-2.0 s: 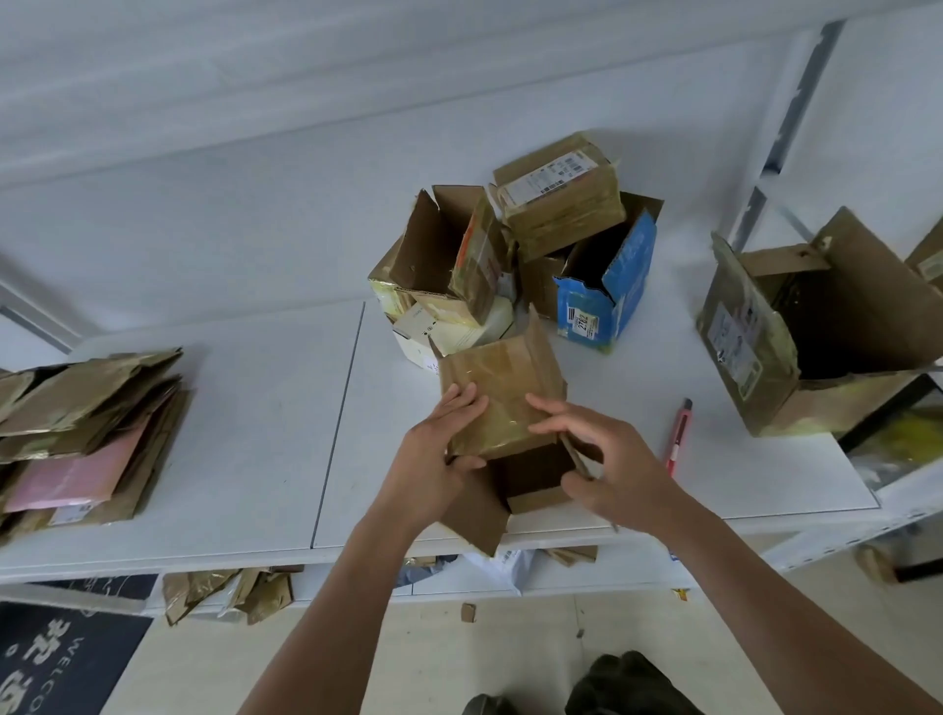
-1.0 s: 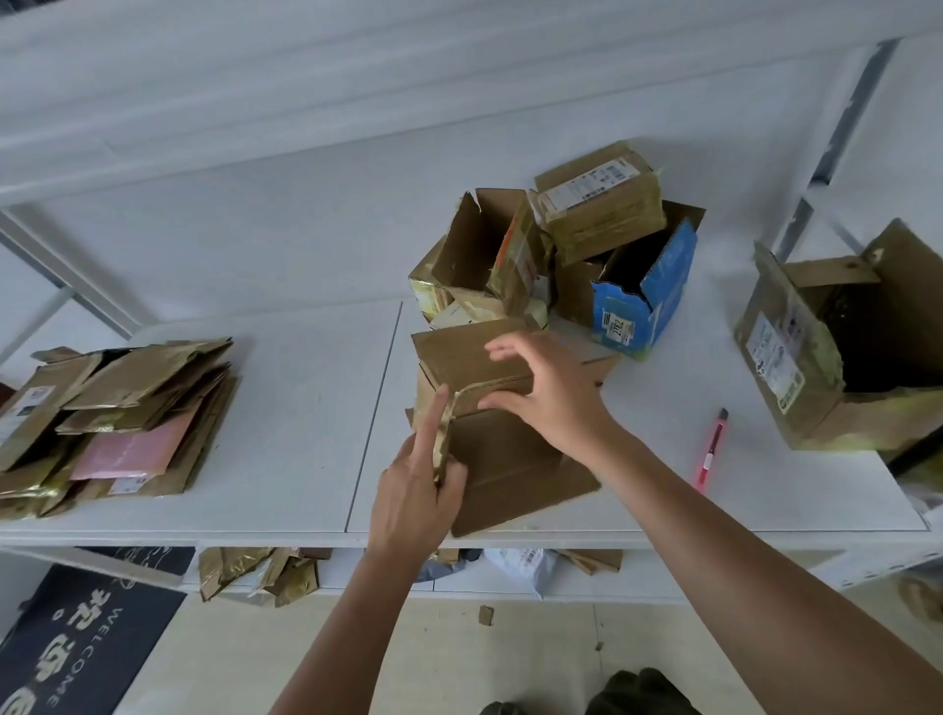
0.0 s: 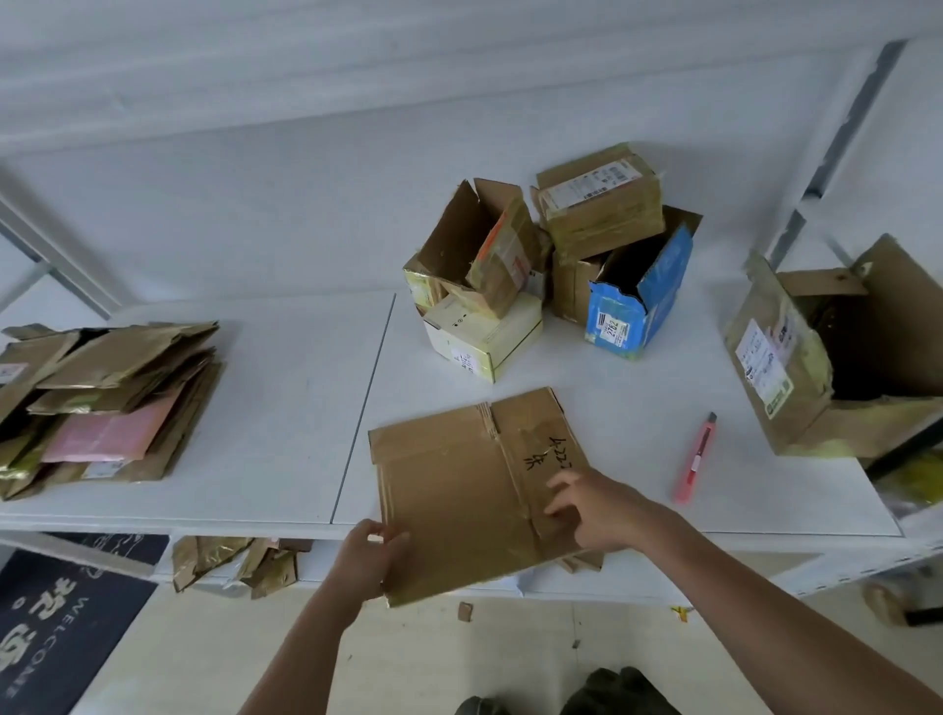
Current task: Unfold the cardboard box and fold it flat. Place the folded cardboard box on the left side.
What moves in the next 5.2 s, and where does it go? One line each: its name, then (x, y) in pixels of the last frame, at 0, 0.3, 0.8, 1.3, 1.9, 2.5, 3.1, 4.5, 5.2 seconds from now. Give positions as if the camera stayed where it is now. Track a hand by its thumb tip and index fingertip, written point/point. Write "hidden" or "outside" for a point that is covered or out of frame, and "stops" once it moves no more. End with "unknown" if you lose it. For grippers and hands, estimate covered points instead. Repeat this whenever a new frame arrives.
brown cardboard box with handwriting: (480, 494) (482, 494) (483, 486) (212, 521) outside (33, 366) (65, 403) (58, 409) (33, 374)
left hand: (408, 539)/(396, 543) (408, 547)/(394, 513) (396, 517)/(381, 519) (119, 658)/(109, 653) outside outside outside (4, 466)/outside outside
right hand: (584, 526)/(539, 508) (510, 517)/(509, 464) (510, 508)/(509, 456) (290, 519)/(336, 444) outside (26, 327)/(36, 304) (81, 369)/(96, 343) (43, 412)/(76, 372) outside/(5, 340)

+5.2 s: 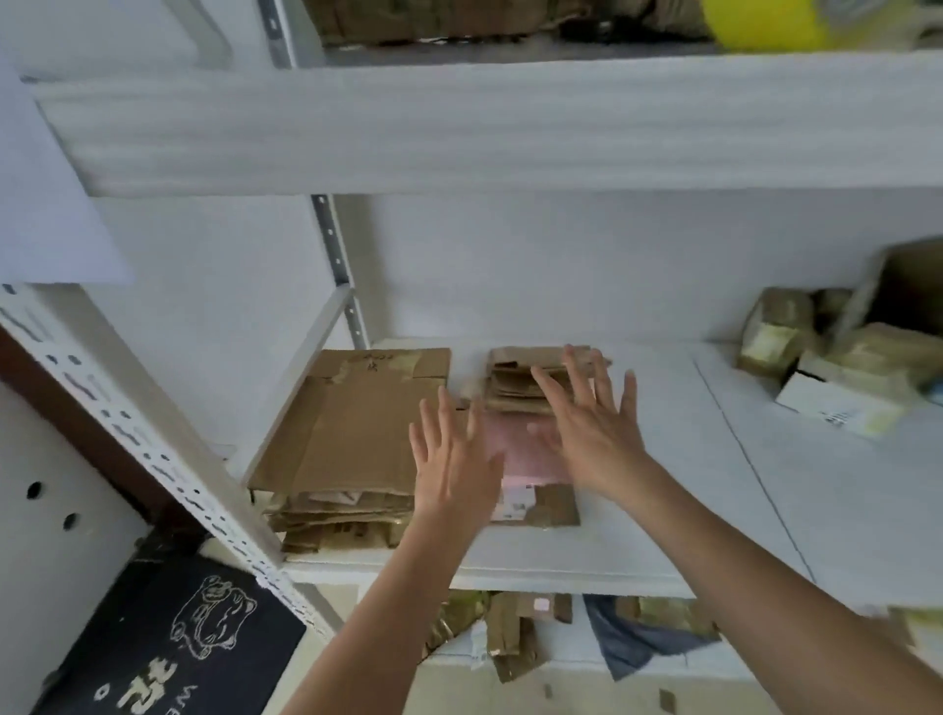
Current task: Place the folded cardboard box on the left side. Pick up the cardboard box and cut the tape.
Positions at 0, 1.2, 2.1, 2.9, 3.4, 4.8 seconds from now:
left hand: (498, 437)/(472, 378) outside outside outside outside outside
right hand: (529, 417)/(536, 360) outside outside outside outside outside

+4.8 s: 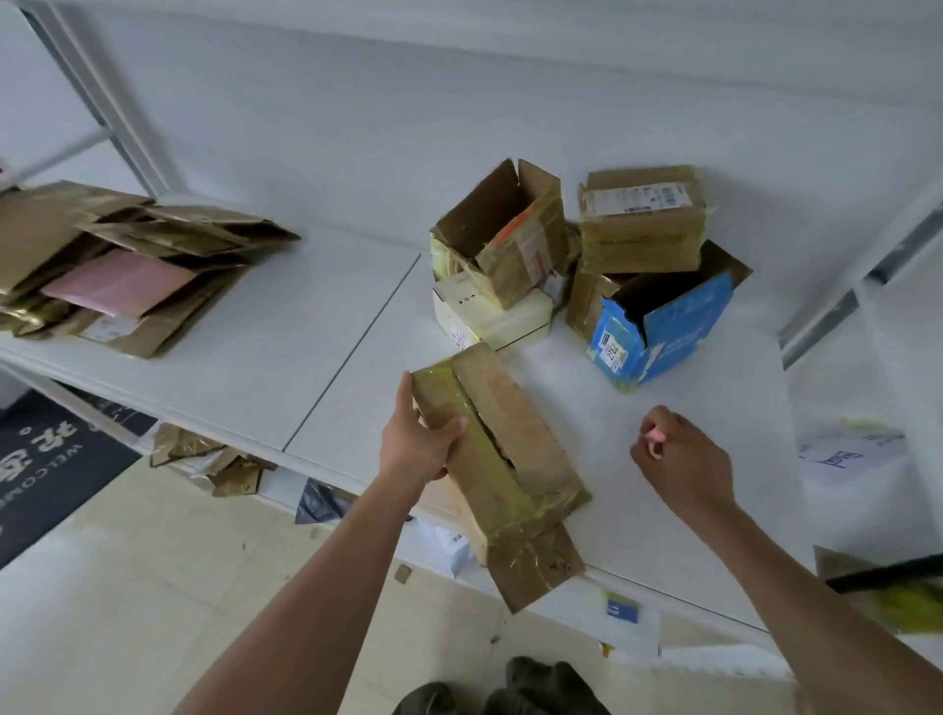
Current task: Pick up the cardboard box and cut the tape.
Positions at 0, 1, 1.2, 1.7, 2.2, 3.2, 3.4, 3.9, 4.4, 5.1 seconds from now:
yellow-taped cardboard box with shipping label: (498, 464) (497, 469) (498, 470) (496, 467) (504, 468) (529, 422) (528, 422) (529, 423) (531, 421) (489, 465)
pink utility knife: (656, 438) (491, 383) (495, 393) (602, 487) (674, 558) (671, 430) (664, 426) (674, 469) (704, 468) (600, 438)
left hand: (461, 417)/(405, 370) (455, 410)/(404, 368) (455, 410)/(404, 368) (452, 410)/(402, 367) (457, 415)/(435, 363) (538, 436)/(515, 374) (538, 437)/(515, 376) (541, 442)/(518, 377) (545, 441)/(518, 378) (453, 449)/(391, 369)
right hand: (642, 439)/(649, 437) (472, 372)/(482, 381) (470, 381)/(488, 388) (553, 484)/(573, 498) (629, 518)/(626, 529) (642, 403)/(646, 409) (635, 400)/(638, 407) (637, 443)/(643, 454) (664, 434)/(670, 446) (574, 417)/(582, 426)

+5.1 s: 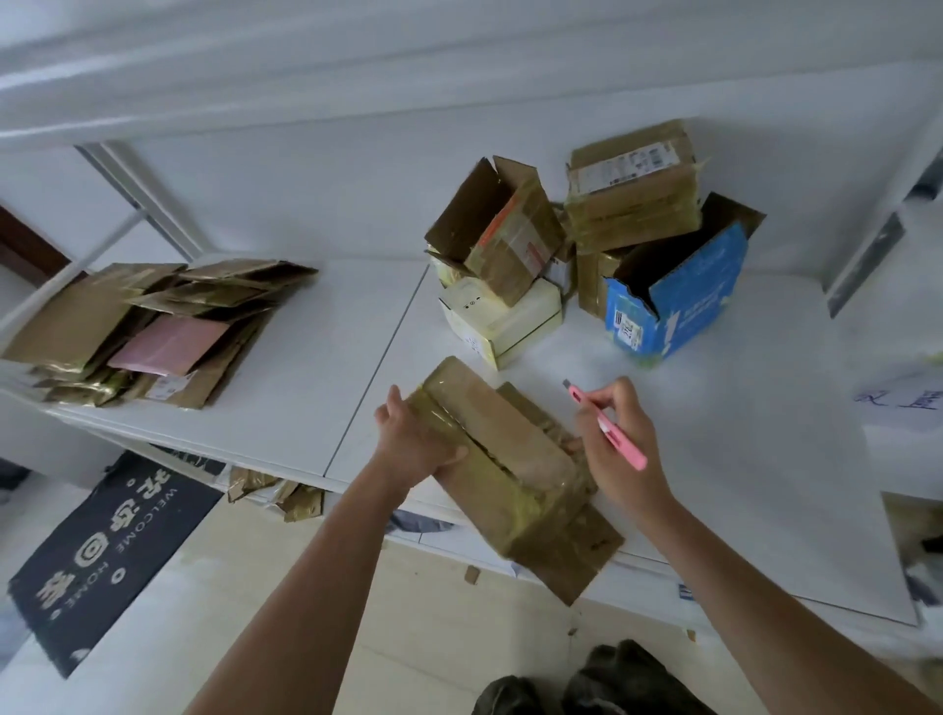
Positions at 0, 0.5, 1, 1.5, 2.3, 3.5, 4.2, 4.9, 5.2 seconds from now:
yellow-taped cardboard box with shipping label: (504, 467) (535, 476) (514, 488) (490, 456) (488, 454) (491, 454) (488, 450) (490, 451) (496, 450)
pink utility knife: (607, 426) (578, 382) (584, 425) (638, 461) (613, 392) (627, 423) (619, 411) (707, 452) (750, 473)
left hand: (469, 456)/(402, 386) (506, 428)/(494, 373) (511, 427)/(486, 386) (509, 480)/(514, 365) (509, 470)/(502, 384) (515, 472)/(507, 387) (510, 470)/(505, 385) (510, 464)/(503, 384) (456, 400)/(441, 358)
right hand: (582, 407)/(591, 415) (558, 360)/(569, 370) (573, 397)/(577, 404) (602, 427)/(606, 436) (583, 377)/(591, 386) (593, 409)/(611, 418) (590, 405)/(610, 415) (685, 459)/(676, 418) (556, 435)/(567, 402)

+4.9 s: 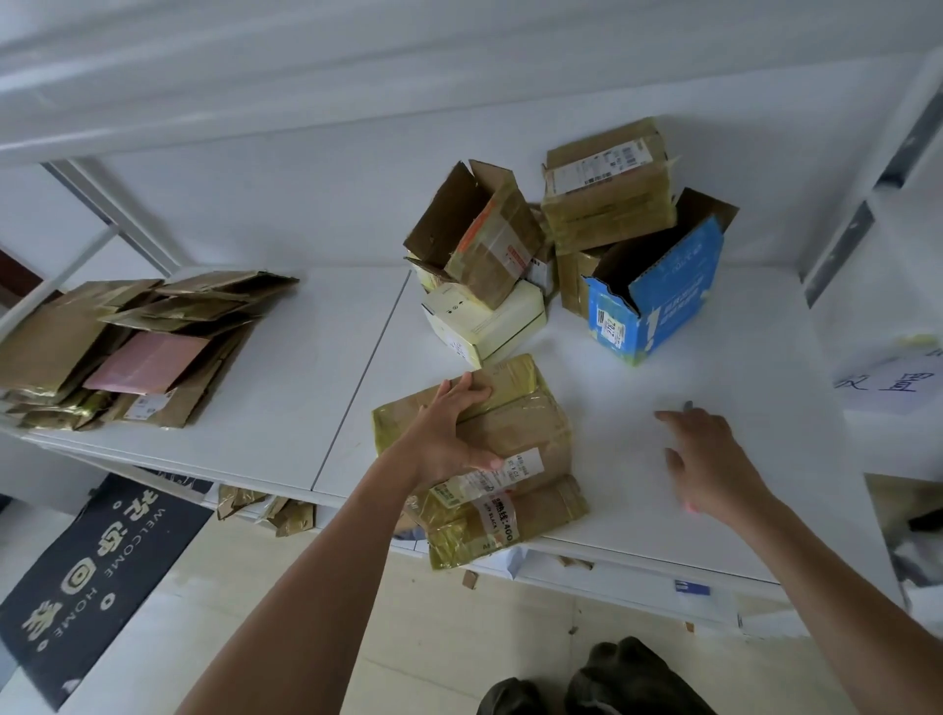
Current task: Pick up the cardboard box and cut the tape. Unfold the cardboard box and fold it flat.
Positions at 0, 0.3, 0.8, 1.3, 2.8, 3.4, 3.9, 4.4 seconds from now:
yellow-taped cardboard box with shipping label: (477, 457) (483, 456) (481, 401) (491, 388) (492, 379) (481, 397) (468, 397) (466, 387)
pink utility knife: (689, 449) (729, 465) stops
left hand: (498, 470)/(488, 388) (441, 407)/(425, 365) (443, 409)/(416, 389) (498, 384)/(432, 289) (474, 384)/(410, 326) (422, 444)/(452, 376) (384, 388)/(389, 365) (430, 397)/(341, 378)
right hand: (673, 455)/(662, 414) (543, 439)/(552, 404) (515, 376)/(550, 339) (478, 395)/(533, 301) (546, 394)/(558, 303) (505, 418)/(479, 344) (486, 374)/(478, 338) (533, 329)/(522, 342)

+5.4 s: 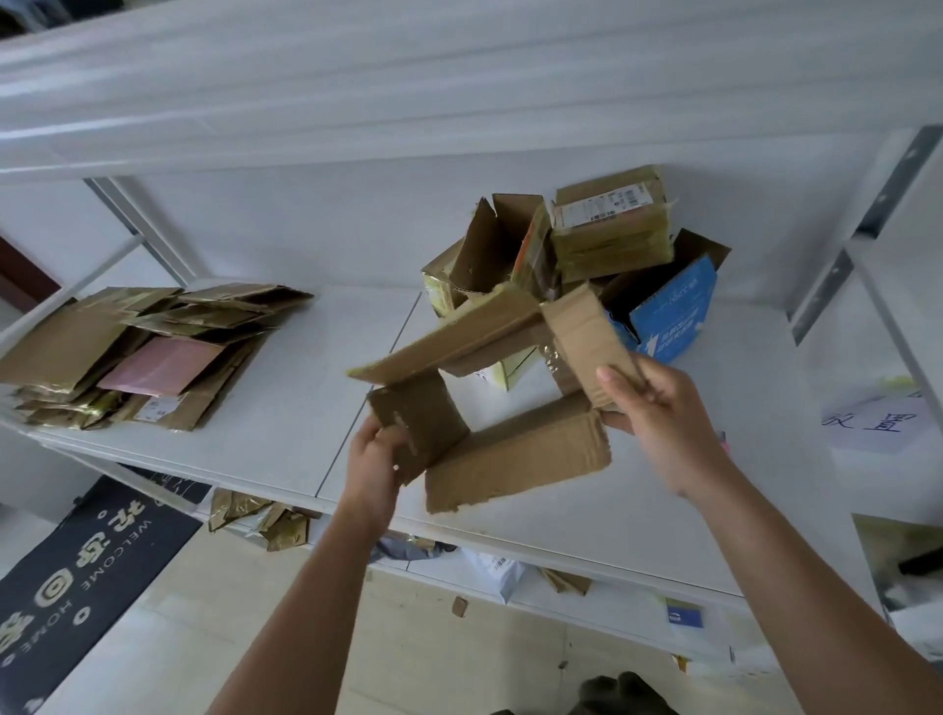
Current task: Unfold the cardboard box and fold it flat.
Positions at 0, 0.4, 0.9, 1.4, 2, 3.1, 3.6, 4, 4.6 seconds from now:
yellow-taped cardboard box with shipping label: (498, 398) (497, 465) (509, 473) (466, 490) (467, 431) (475, 393) (454, 406) (446, 476) (466, 488)
left hand: (406, 433)/(406, 407) (373, 516)/(403, 493) (443, 462)/(437, 485) (384, 522)/(367, 533) (379, 461)/(380, 444) (360, 386)/(379, 388) (341, 409)/(359, 402) (322, 524)/(341, 525) (373, 503)/(375, 516)
right hand: (599, 371)/(585, 374) (638, 507)/(622, 518) (575, 431)/(571, 392) (484, 502)/(471, 457) (558, 371)/(584, 339) (517, 382)/(600, 334) (557, 391)/(527, 344) (523, 543)/(470, 515) (490, 501)/(499, 457)

